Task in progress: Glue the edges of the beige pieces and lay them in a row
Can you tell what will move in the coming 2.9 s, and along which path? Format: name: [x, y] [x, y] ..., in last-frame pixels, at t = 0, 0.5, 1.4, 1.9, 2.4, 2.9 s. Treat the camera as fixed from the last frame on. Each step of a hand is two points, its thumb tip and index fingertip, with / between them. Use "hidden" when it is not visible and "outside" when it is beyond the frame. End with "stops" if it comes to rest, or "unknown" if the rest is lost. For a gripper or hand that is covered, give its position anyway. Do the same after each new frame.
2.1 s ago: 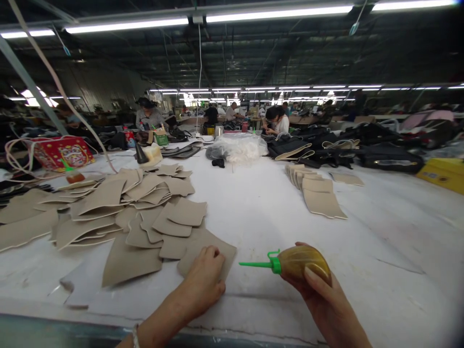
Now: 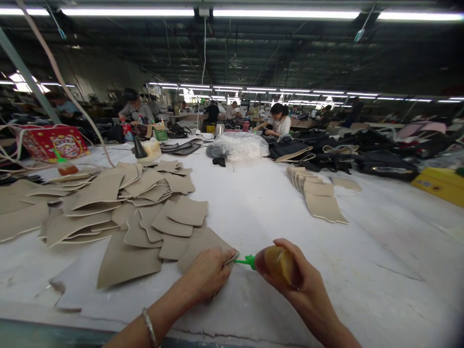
glue bottle with green nozzle: [276, 266] [279, 262] [272, 287] [272, 293] [276, 284] [287, 266]
beige fabric piece: [208, 253] [208, 255] [210, 260] [210, 259] [213, 257] [218, 255]
right hand: [268, 270]/[276, 243] [272, 272]/[279, 246] [268, 296]/[273, 262] [269, 305]/[275, 267] [270, 296]/[277, 263] [282, 277]/[291, 252]

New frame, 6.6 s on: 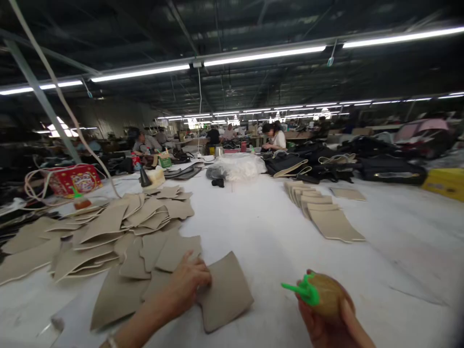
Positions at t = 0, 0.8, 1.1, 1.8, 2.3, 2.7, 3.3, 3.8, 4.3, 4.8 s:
glue bottle with green nozzle: [326, 297] [304, 297] [295, 302] [260, 285] [262, 286] [263, 287] [257, 308] [261, 304] [257, 317] [261, 315]
beige fabric piece: [225, 291] [205, 282] [203, 280] [200, 275] [200, 276] [200, 275] [202, 280] [205, 283] stops
left hand: [202, 287]/[218, 290] [216, 316]/[224, 298] [215, 304]/[225, 295] [212, 289]/[231, 278] [213, 291]/[227, 282] [214, 292]/[225, 286] [218, 293]/[224, 287] [216, 292]/[224, 288] [214, 291]/[223, 286] [213, 288]/[223, 284]
right hand: [337, 293]/[326, 278] [307, 299]/[306, 273] [292, 306]/[301, 276] [252, 292]/[260, 264] [253, 291]/[262, 263] [257, 292]/[266, 265] [252, 311]/[262, 277] [252, 317]/[262, 283] [253, 326]/[262, 288] [253, 326]/[263, 291]

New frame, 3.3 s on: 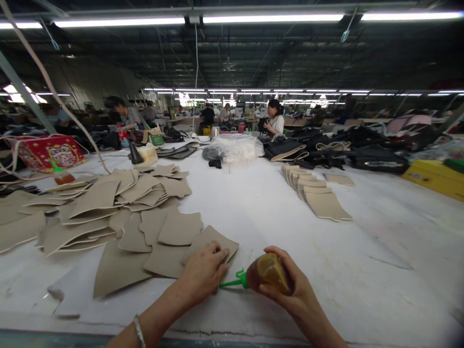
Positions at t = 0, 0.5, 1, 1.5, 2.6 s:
glue bottle with green nozzle: [268, 275] [271, 272] [267, 282] [271, 281] [278, 268]
right hand: [265, 277]/[271, 249] [264, 283]/[271, 254] [264, 290]/[271, 258] [264, 290]/[271, 261] [272, 274]/[282, 251]

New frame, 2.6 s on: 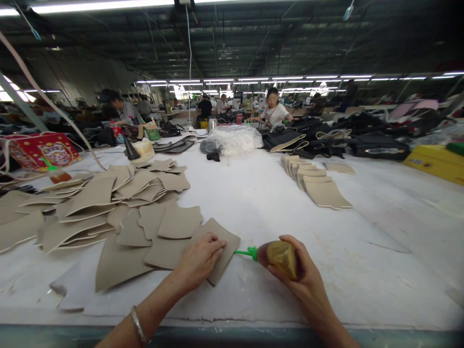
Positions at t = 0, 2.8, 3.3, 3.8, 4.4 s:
glue bottle with green nozzle: [278, 257] hidden hidden [305, 242] [307, 248]
beige fabric piece: [215, 246] [334, 201] stops
beige fabric piece: [179, 221] [189, 217] [210, 232] [213, 254] [215, 241]
left hand: [220, 247]/[229, 245] [218, 231]/[209, 213] [207, 261]/[216, 255] [223, 273]/[222, 240] [230, 263]/[228, 253]

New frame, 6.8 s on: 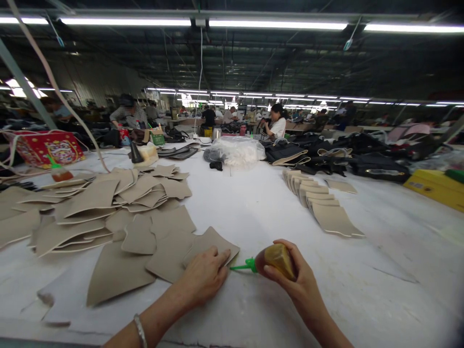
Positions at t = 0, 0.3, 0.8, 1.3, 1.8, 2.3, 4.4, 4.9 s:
glue bottle with green nozzle: [276, 262] [274, 266] [272, 274] [266, 286] [276, 269] [282, 256] hidden hidden
beige fabric piece: [212, 252] [212, 254] [211, 253] [212, 255] [211, 254] [211, 253] [340, 222] [340, 222]
beige fabric piece: [170, 257] [170, 257] [170, 257] [170, 257] [170, 257] [170, 257] hidden [186, 260]
left hand: [224, 265]/[232, 253] [223, 267]/[230, 254] [223, 267]/[230, 252] [223, 267]/[230, 253] [222, 264]/[232, 252] [223, 264]/[233, 251] [363, 238]/[374, 251] [206, 272]/[201, 249]
right hand: [267, 263]/[276, 244] [266, 269]/[274, 249] [265, 278]/[273, 257] [261, 289]/[268, 261] [269, 272]/[276, 249] [274, 260]/[286, 242] unknown

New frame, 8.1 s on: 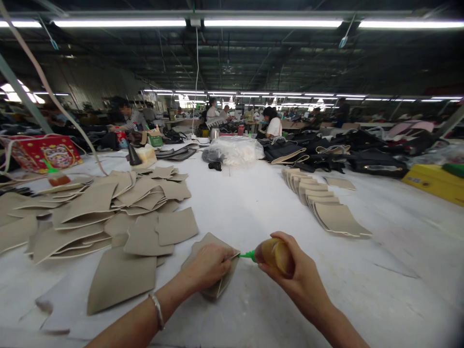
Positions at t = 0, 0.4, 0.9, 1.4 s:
glue bottle with green nozzle: [274, 256] [276, 257] [275, 263] [277, 275]
right hand: [263, 261]/[273, 238] [265, 261]/[274, 238] [268, 265]/[276, 244] [269, 280]/[275, 256]

